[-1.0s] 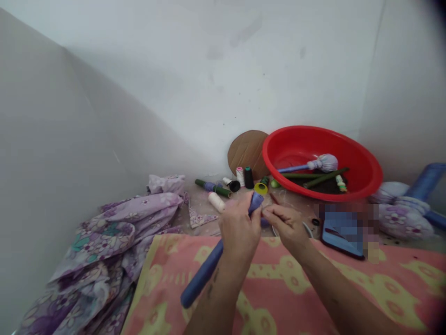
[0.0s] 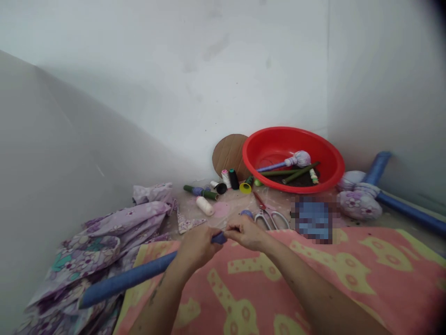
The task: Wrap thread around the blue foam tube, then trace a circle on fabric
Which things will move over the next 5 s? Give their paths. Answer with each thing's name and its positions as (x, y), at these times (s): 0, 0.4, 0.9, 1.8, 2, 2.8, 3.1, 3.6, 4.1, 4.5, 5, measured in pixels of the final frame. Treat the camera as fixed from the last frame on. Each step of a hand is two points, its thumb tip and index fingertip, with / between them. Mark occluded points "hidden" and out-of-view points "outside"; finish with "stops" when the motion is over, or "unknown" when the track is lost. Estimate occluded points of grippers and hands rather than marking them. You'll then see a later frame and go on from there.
blue foam tube: (153, 269) (168, 277) (202, 275) (198, 278) (199, 279) (153, 298) (162, 299) (199, 288) (203, 286) (200, 286) (192, 287)
left hand: (218, 244)/(217, 245) (224, 267)/(228, 271) (232, 248)/(233, 234) (218, 239)/(216, 231) (218, 239)/(216, 232) (215, 262)/(220, 253) (222, 280)/(227, 279) (226, 253)/(226, 242) (219, 243)/(214, 230) (215, 243)/(215, 232) (215, 246)/(212, 235)
right hand: (227, 234)/(230, 240) (224, 241)/(227, 246) (225, 225)/(231, 231) (224, 233)/(223, 240) (223, 235)/(220, 239) (223, 247)/(221, 250) (220, 252)/(221, 254) (221, 233)/(230, 239) (218, 229)/(226, 237) (215, 233)/(225, 242) (217, 244)/(221, 255)

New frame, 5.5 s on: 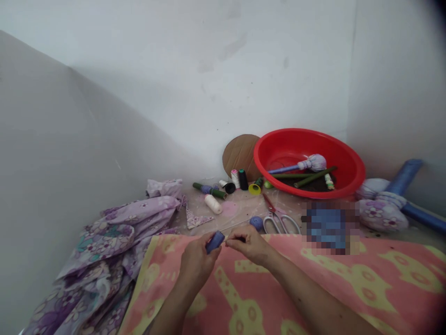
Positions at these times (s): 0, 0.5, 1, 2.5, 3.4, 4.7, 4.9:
blue foam tube: (190, 281) (177, 308) (186, 302) (204, 285) (161, 307) (173, 309) (200, 300)
left hand: (219, 248)/(220, 237) (230, 277)/(234, 276) (233, 273)/(238, 263) (225, 246)/(220, 230) (221, 255)/(225, 255) (228, 286)/(233, 288) (231, 280)/(237, 268)
right hand: (226, 242)/(228, 250) (227, 244)/(229, 248) (228, 240)/(229, 244) (227, 243)/(231, 256) (231, 254)/(235, 264) (229, 256)/(232, 258) (229, 246)/(237, 253)

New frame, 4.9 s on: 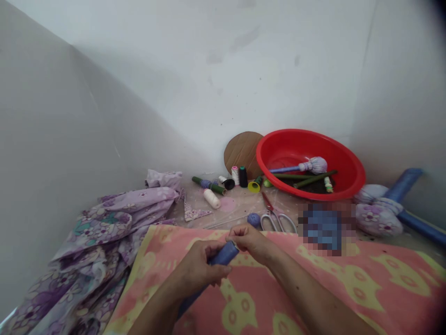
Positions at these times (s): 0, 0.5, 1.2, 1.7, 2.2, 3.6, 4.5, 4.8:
blue foam tube: (197, 288) (205, 278) (188, 271) (166, 283) (175, 288) (194, 276) (160, 283) (165, 287)
left hand: (227, 271)/(234, 261) (228, 245)/(225, 232) (215, 237)/(215, 228) (217, 258)/(223, 251) (228, 276)/(231, 278) (223, 242)/(222, 230) (216, 255)/(220, 247) (222, 271)/(227, 269)
right hand: (227, 239)/(235, 246) (226, 231)/(232, 241) (223, 240)/(225, 249) (224, 238)/(228, 246) (226, 246)/(228, 249) (224, 239)/(224, 247) stops

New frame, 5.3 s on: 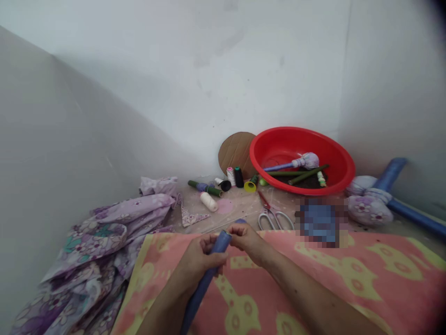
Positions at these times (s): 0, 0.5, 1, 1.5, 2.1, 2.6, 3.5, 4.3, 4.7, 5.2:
blue foam tube: (201, 286) (206, 279) (205, 283) (209, 279) (196, 279) (176, 284) (205, 283) (205, 274) (200, 270) (202, 271)
left hand: (229, 256)/(227, 244) (230, 241)/(222, 230) (229, 246)/(226, 231) (227, 248)/(224, 229) (218, 246)/(217, 228) (217, 254)/(221, 236) (228, 263)/(231, 240) (226, 247)/(222, 225) (223, 243)/(219, 223) (219, 245)/(221, 231)
right hand: (224, 237)/(226, 241) (228, 235)/(228, 240) (225, 234)/(232, 242) (231, 224)/(229, 239) (223, 240)/(223, 248) (225, 241)/(225, 249) (226, 234)/(233, 241) (225, 233)/(228, 237) (236, 225)/(239, 230) (228, 229)/(224, 223)

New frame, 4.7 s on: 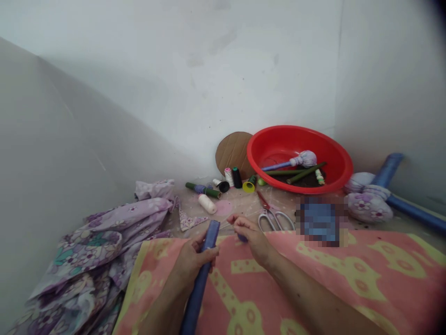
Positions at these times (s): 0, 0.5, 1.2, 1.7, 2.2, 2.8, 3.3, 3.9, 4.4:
blue foam tube: (199, 279) (201, 280) (198, 286) (207, 301) (212, 307) (216, 292) (201, 281) (191, 277) (186, 269)
ball of blue thread: (242, 235) (242, 235) (242, 235) (242, 235) (242, 235) (242, 235) (242, 235) (229, 262) (271, 195)
left hand: (222, 248)/(217, 227) (218, 251)/(220, 236) (223, 253)/(222, 236) (235, 278)/(239, 265) (243, 290)/(245, 281) (237, 259)/(228, 237) (217, 242)/(214, 229) (204, 240)/(202, 232) (198, 240)/(197, 232)
right hand: (235, 228)/(238, 234) (227, 233)/(223, 227) (225, 248)/(228, 258) (226, 246)/(227, 251) (227, 254)/(229, 259) (229, 239)/(234, 247) (241, 219)/(238, 221) (233, 262)/(227, 247) (238, 239)/(233, 238)

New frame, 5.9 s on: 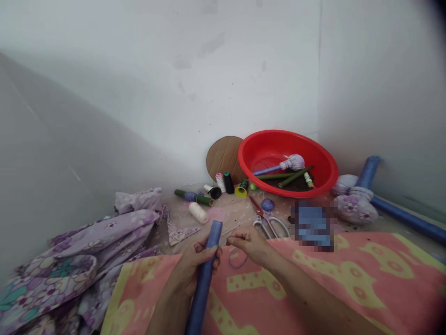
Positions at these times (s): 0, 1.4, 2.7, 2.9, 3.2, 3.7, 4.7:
blue foam tube: (204, 280) (165, 310) (208, 304) (205, 304) (201, 304) (178, 311) (210, 312)
left hand: (218, 247)/(221, 236) (215, 264)/(223, 246) (231, 263)/(226, 241) (227, 263)/(225, 241) (223, 260)/(221, 240) (216, 263)/(216, 246) (237, 275)/(234, 251)
right hand: (229, 241)/(230, 249) (229, 251)/(226, 257) (231, 247)/(233, 253) (229, 247)/(231, 253) (227, 250)/(231, 257) (226, 258)/(228, 263) (234, 252)/(235, 251)

